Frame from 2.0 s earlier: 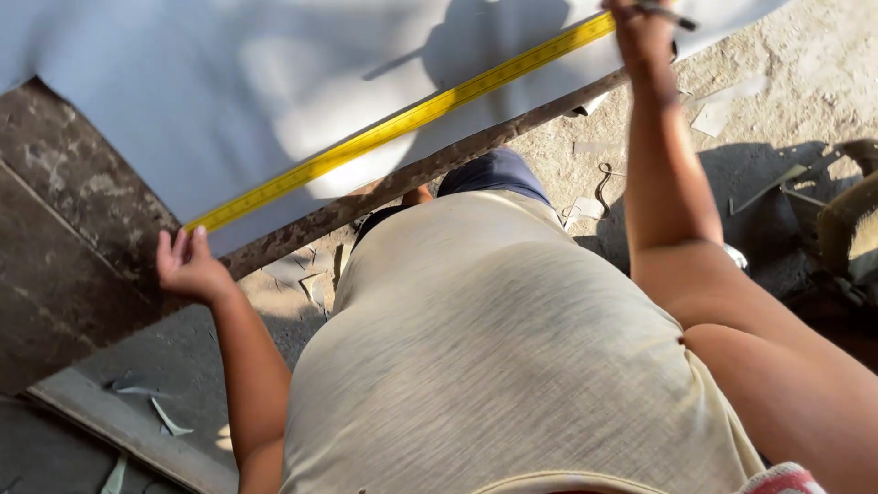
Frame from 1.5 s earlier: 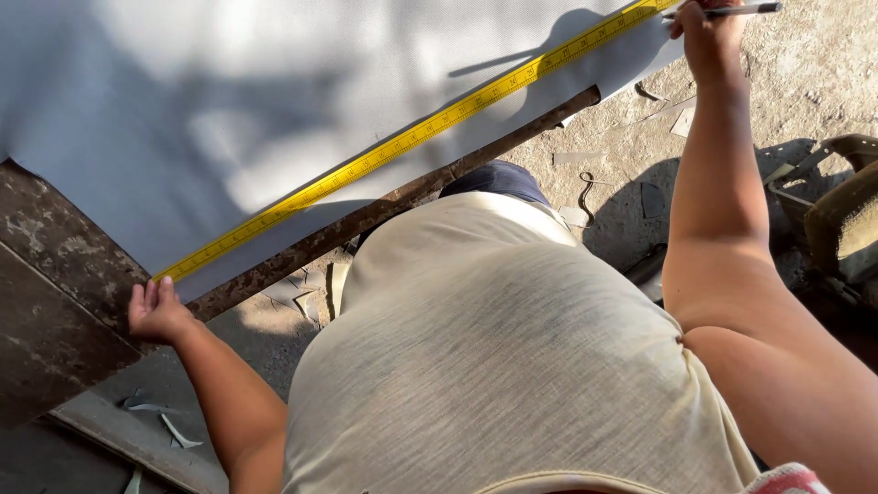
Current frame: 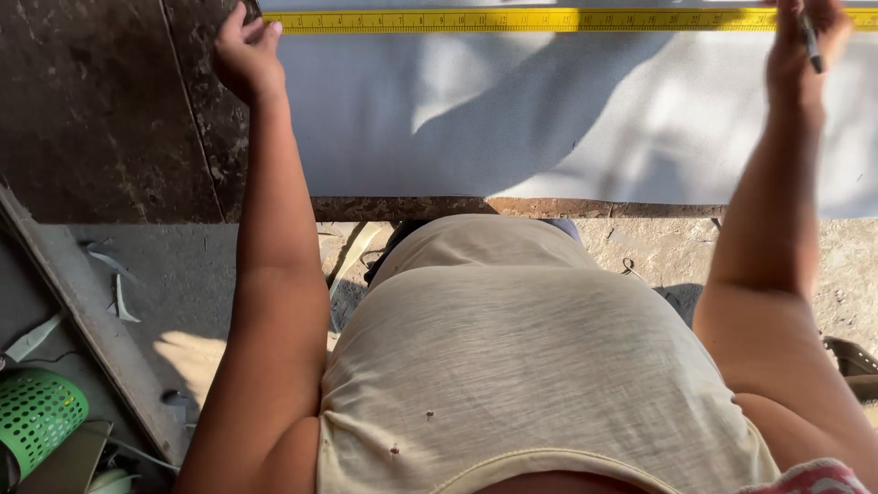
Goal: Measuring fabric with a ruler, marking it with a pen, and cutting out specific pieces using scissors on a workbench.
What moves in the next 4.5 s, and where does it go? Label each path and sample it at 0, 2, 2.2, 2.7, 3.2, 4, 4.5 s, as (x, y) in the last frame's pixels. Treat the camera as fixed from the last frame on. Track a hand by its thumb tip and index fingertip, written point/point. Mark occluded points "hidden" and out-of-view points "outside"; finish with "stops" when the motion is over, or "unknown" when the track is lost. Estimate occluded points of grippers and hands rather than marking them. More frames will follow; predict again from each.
long yellow ruler: (569, 19) (652, 87) (702, 199) (672, 193) (672, 210) (675, 188) (686, 151)
pen with black cap: (809, 38) (718, 125) (730, 243) (667, 334) (669, 352) (749, 85) hidden
left hand: (273, 25)/(240, 4) (627, 81)/(627, 63) (655, 162)/(705, 122) (689, 138)/(686, 74) (684, 140)/(696, 76) (694, 136)/(698, 84) (688, 131)/(723, 75)
right hand: outside (683, 124)/(724, 99) (705, 210)/(723, 220) (660, 295)/(664, 315) (657, 314)/(660, 333) (739, 76)/(726, 92) (770, 34)/(758, 42)

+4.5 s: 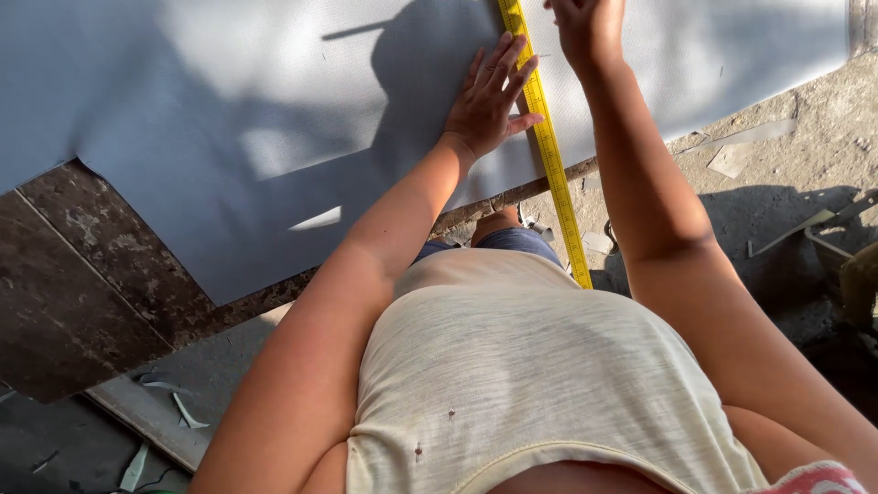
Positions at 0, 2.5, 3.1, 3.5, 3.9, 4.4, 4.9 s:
long yellow ruler: (545, 137) (380, 239) (362, 200) (354, 212) (378, 239) (461, 112) (453, 113)
pen with black cap: hidden hidden hidden hidden (574, 278) (694, 20) outside
left hand: (542, 115)/(534, 61) (369, 193)/(325, 154) (363, 193)/(339, 146) (348, 191)/(311, 143) (246, 217)/(182, 204) (274, 188)/(206, 215) (289, 179)/(219, 209)
right hand: (560, 4)/(553, 17) (356, 136)/(353, 144) (361, 66)/(362, 90) unknown

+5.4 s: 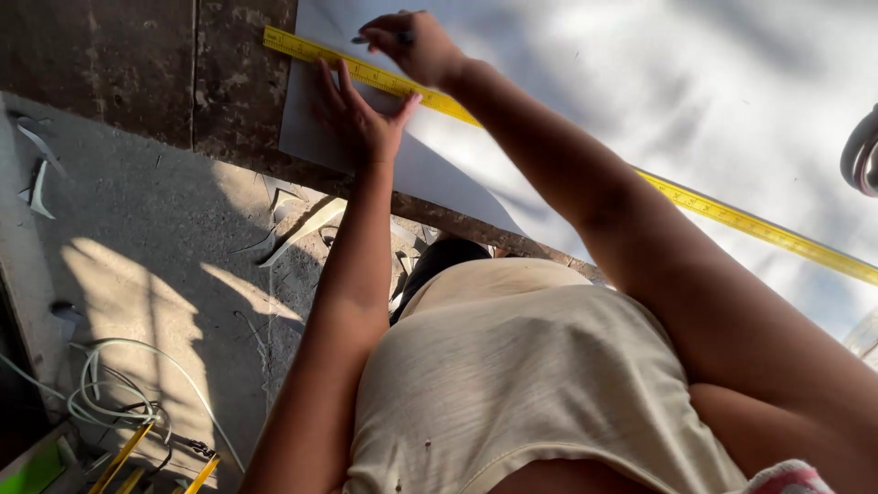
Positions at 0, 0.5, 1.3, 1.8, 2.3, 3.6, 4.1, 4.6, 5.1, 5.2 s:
long yellow ruler: (473, 113) (564, 155) (647, 82) (606, 48) (604, 52) hidden (778, 365) stops
pen with black cap: (387, 37) (730, 223) (823, 190) outside outside hidden hidden hidden hidden hidden
large scissors with maroon handles: (864, 151) (864, 151) (864, 151) (864, 151) (864, 151) hidden hidden hidden (518, 261) (516, 252)
right hand: (374, 33)/(369, 36) (703, 203)/(690, 200) (828, 178)/(834, 163) outside outside unknown

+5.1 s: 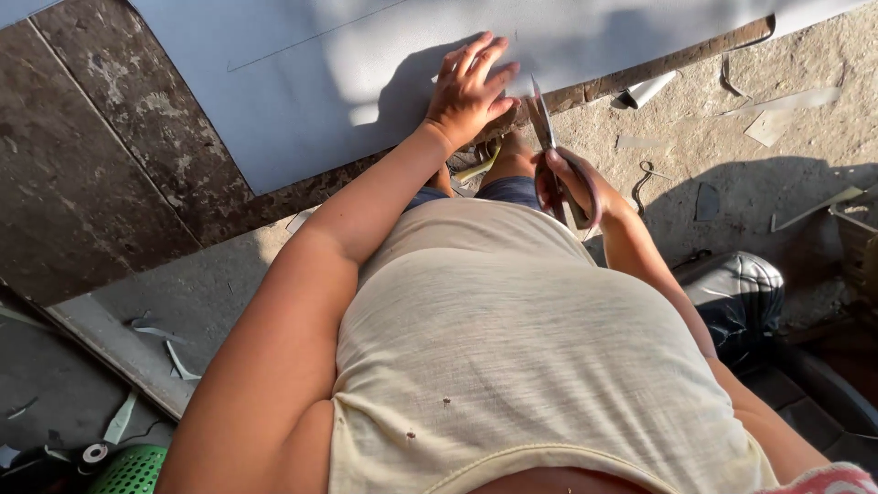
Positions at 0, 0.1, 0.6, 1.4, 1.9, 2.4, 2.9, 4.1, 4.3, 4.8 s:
large scissors with maroon handles: (553, 148) (545, 140) (544, 119) (531, 21) outside outside outside outside outside (491, 23)
cut piece of grey and black fabric: hidden hidden hidden (360, 88) (365, 97) (374, 99) (378, 87) (242, 172) (293, 152) (357, 120)
left hand: (510, 102)/(514, 70) (510, 107)/(515, 73) (505, 85)/(517, 89) (515, 83)/(513, 77) (516, 34)/outside (523, 33)/outside (537, 39)/(530, 1) (123, 231)/(140, 233) (240, 162)/(252, 171) (319, 123)/(265, 117)
right hand: (549, 152)/(534, 170) (538, 140)/(526, 154) (521, 124)/(529, 145) (502, 19)/(526, 47) outside outside (425, 13)/outside outside outside (441, 53)/(459, 49)

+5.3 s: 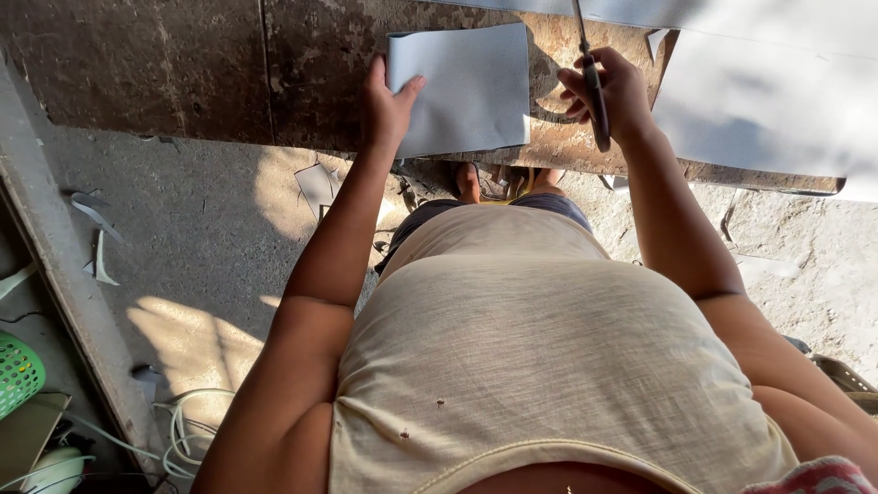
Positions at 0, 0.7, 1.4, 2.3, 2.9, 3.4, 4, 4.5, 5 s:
large scissors with maroon handles: (590, 71) (580, 40) (705, 65) (731, 131) (759, 133) (840, 73) (664, 99) (663, 79) (669, 59)
cut piece of grey and black fabric: (460, 91) (467, 85) (703, 81) outside outside hidden outside outside outside
left hand: (421, 78)/(402, 69) (413, 72)/(397, 43) (571, 80)/(572, 56) (678, 58)/(655, 16) (694, 41)/outside (735, 36)/outside outside (634, 20)/(644, 8) (639, 20)/(644, 10)
right hand: (562, 77)/(574, 70) (543, 37)/(567, 10) (665, 50)/(709, 32) (711, 135)/(699, 135) (739, 147)/(715, 135) (815, 98)/(792, 86) (657, 87)/(630, 118) (655, 60)/(627, 91) (658, 39)/(639, 81)

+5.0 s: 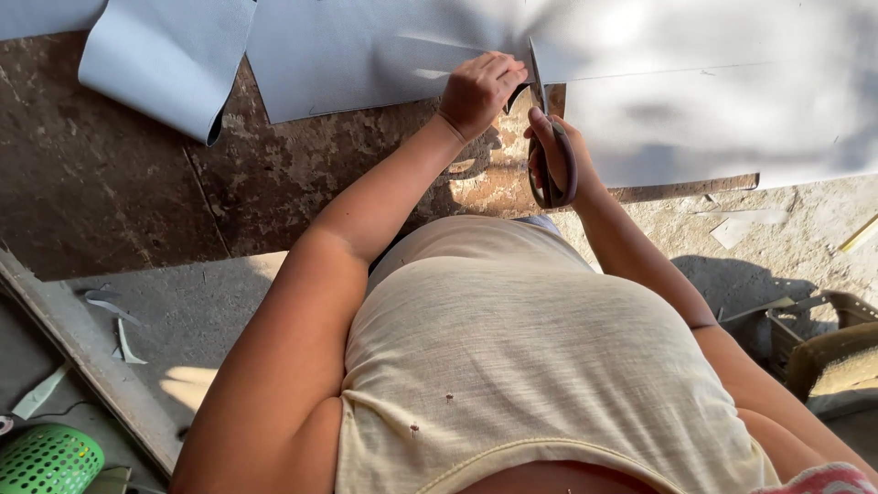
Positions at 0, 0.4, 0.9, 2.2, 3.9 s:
large scissors with maroon handles: (546, 121) (537, 67) (543, 39) outside outside
left hand: (523, 75)/(524, 67) (527, 74)/(519, 67) (514, 50)/(512, 41) (530, 36)/outside unknown
right hand: (530, 110)/(528, 140) (521, 39)/(511, 82) (523, 15)/(526, 55) outside (322, 7)/(353, 2)

